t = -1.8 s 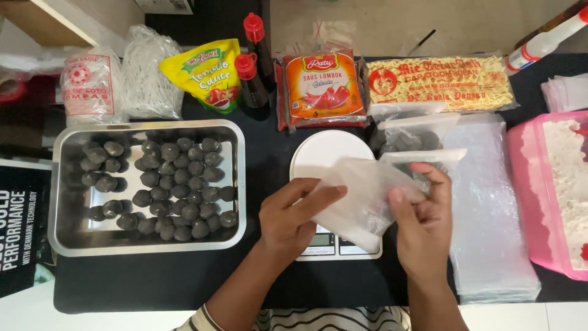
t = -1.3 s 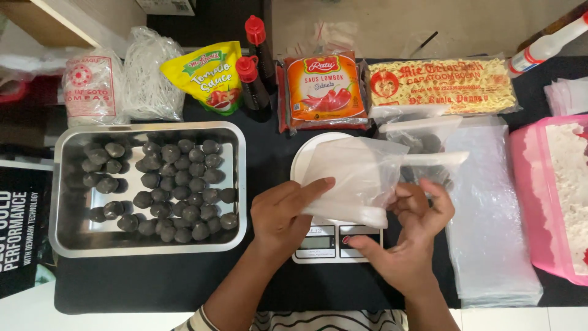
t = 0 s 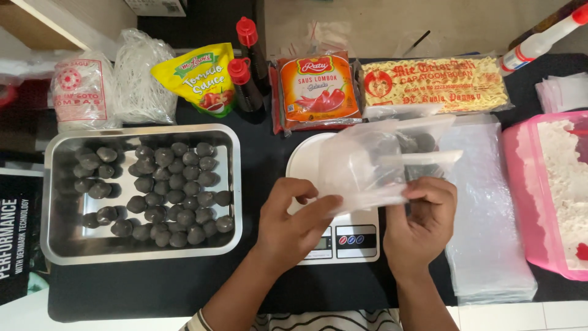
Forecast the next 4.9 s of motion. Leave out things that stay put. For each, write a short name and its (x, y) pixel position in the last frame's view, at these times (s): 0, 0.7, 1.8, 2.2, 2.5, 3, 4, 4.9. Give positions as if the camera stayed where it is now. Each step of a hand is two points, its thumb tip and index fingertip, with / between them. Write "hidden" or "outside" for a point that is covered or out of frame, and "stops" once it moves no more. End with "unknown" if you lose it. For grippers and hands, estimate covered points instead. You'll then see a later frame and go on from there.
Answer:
clear plastic bag: (360, 170) (341, 158) (351, 199) (355, 207) (360, 203) (345, 215) (348, 195) (351, 194)
left hand: (331, 216)/(335, 198) (308, 182)/(307, 169) (328, 210)/(327, 197) (323, 215)/(332, 209) (333, 222)/(334, 205) (318, 224)/(324, 223) (309, 196)/(312, 193) (324, 219)/(321, 205)
right hand: (388, 195)/(409, 193) (372, 197)/(379, 182) (384, 183)/(381, 187) (393, 204)/(382, 192) (402, 202)/(390, 193) (368, 212)/(368, 209) (398, 208)/(389, 200) (368, 206)/(388, 205)

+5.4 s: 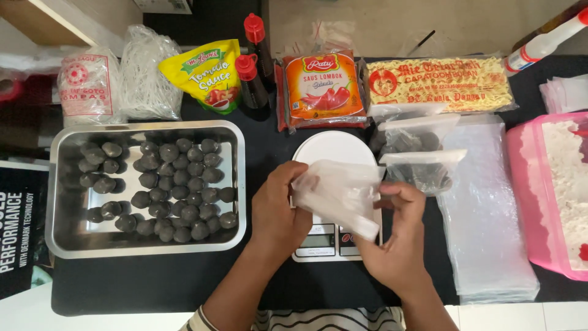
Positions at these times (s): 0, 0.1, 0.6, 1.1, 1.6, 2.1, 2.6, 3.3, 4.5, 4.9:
clear plastic bag: (340, 195) (338, 191) (355, 221) (358, 226) (351, 196) (338, 180) (347, 190) (359, 187) (337, 176) (350, 167)
left hand: (308, 196)/(301, 167) (303, 200)/(308, 167) (335, 214)/(358, 198) (331, 207)/(336, 213) (313, 195)/(336, 176) (308, 185)/(293, 169) (308, 198)/(318, 198) (326, 210)/(313, 204) (314, 179)/(307, 169) (319, 186)/(315, 175)
right hand: (357, 228)/(386, 187) (361, 236)/(393, 179) (372, 189)/(369, 193) (370, 189)/(367, 177) (408, 170)/(401, 169) (367, 206)/(374, 195) (381, 202)/(389, 224) (404, 181)/(416, 206) (363, 199)/(363, 198) (377, 192)/(380, 179)

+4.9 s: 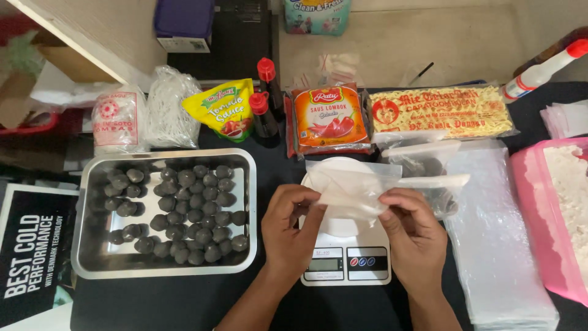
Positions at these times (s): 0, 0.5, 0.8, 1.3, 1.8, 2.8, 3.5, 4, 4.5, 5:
clear plastic bag: (352, 190) (351, 199) (346, 211) (339, 225) (346, 212) (350, 220) (341, 195) (339, 193) (341, 195) (350, 202)
left hand: (323, 208)/(319, 198) (321, 209)/(320, 196) (314, 211)/(316, 201) (308, 213)/(312, 210) (317, 242)/(318, 224) (317, 219)/(331, 209) (307, 196)/(313, 200) (311, 208)/(309, 192) (322, 211)/(327, 202) (344, 224)/(322, 208)
right hand: (379, 213)/(381, 202) (384, 210)/(384, 206) (373, 219)/(371, 216) (371, 237)/(360, 231) (383, 239)/(376, 213) (375, 212)/(373, 209) (400, 193)/(398, 191) (376, 218)/(379, 212) (376, 210)/(383, 210) (364, 216)/(386, 202)

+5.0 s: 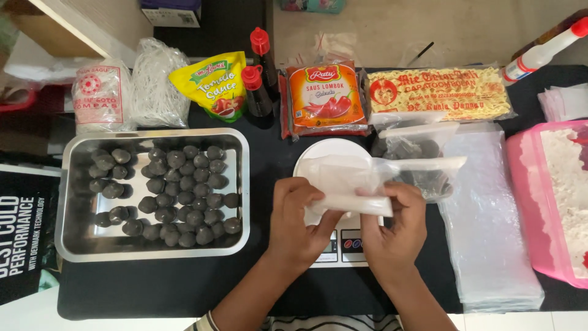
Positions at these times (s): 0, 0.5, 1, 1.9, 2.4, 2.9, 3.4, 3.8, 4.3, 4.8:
clear plastic bag: (347, 188) (346, 196) (337, 210) (339, 196) (336, 215) (343, 198) (338, 207) (336, 209) (335, 215) (333, 198)
left hand: (341, 210)/(319, 194) (314, 194)/(299, 206) (304, 205)/(311, 191) (301, 191)/(307, 177) (304, 212)/(310, 207) (328, 210)/(337, 195) (324, 204)/(328, 198) (321, 210)/(318, 193) (317, 207)/(315, 201) (308, 197)/(316, 195)
right hand: (362, 202)/(384, 188) (383, 198)/(406, 206) (366, 236)/(383, 177) (384, 192)/(385, 182) (369, 213)/(360, 201) (366, 186)/(360, 185) (358, 216)/(349, 195) (359, 210)/(358, 202) (358, 204)/(370, 213) (361, 199)/(361, 196)

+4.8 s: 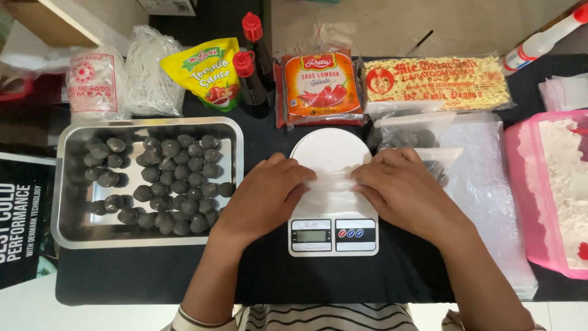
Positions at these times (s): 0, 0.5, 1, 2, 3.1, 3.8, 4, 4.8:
clear plastic bag: (331, 187) (330, 173) (327, 175) (328, 170) (324, 177) (323, 173) stops
left hand: (305, 185)/(313, 184) (307, 180)/(311, 175) (310, 184)/(308, 179) (316, 174)/(310, 168) (323, 184)/(318, 177) (320, 182)/(306, 173) (315, 176)/(316, 166) (300, 169)/(300, 166)
right hand: (359, 188)/(359, 185) (353, 164)/(349, 164) (342, 174)/(341, 173) (346, 176)/(345, 167) (334, 181)/(336, 173) (334, 180)/(340, 174) (333, 177)/(334, 165) (331, 181)/(334, 177)

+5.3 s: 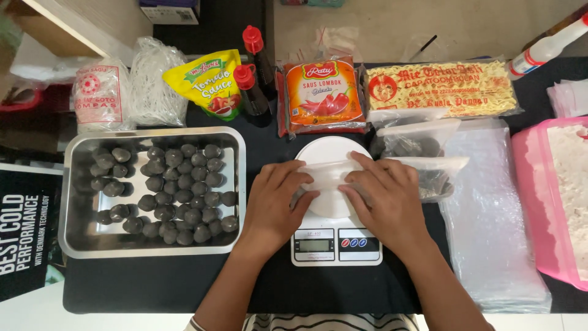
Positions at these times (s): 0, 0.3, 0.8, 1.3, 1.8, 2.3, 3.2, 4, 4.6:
clear plastic bag: (327, 178) (329, 179) (332, 181) (331, 184) (324, 185) (323, 185) (322, 186) (333, 187) (340, 193)
dark gray meatball: (215, 165) (215, 165) (215, 165) (215, 165) (214, 169) (227, 154) (236, 164) (294, 174) (338, 182)
left hand: (317, 189)/(313, 176) (316, 187)/(309, 187) (316, 186)/(318, 182) (312, 188)/(315, 183) (225, 168)/(204, 165) (236, 163)/(221, 154) (246, 176)/(231, 161) (321, 185)/(328, 175) (335, 190)/(344, 180)

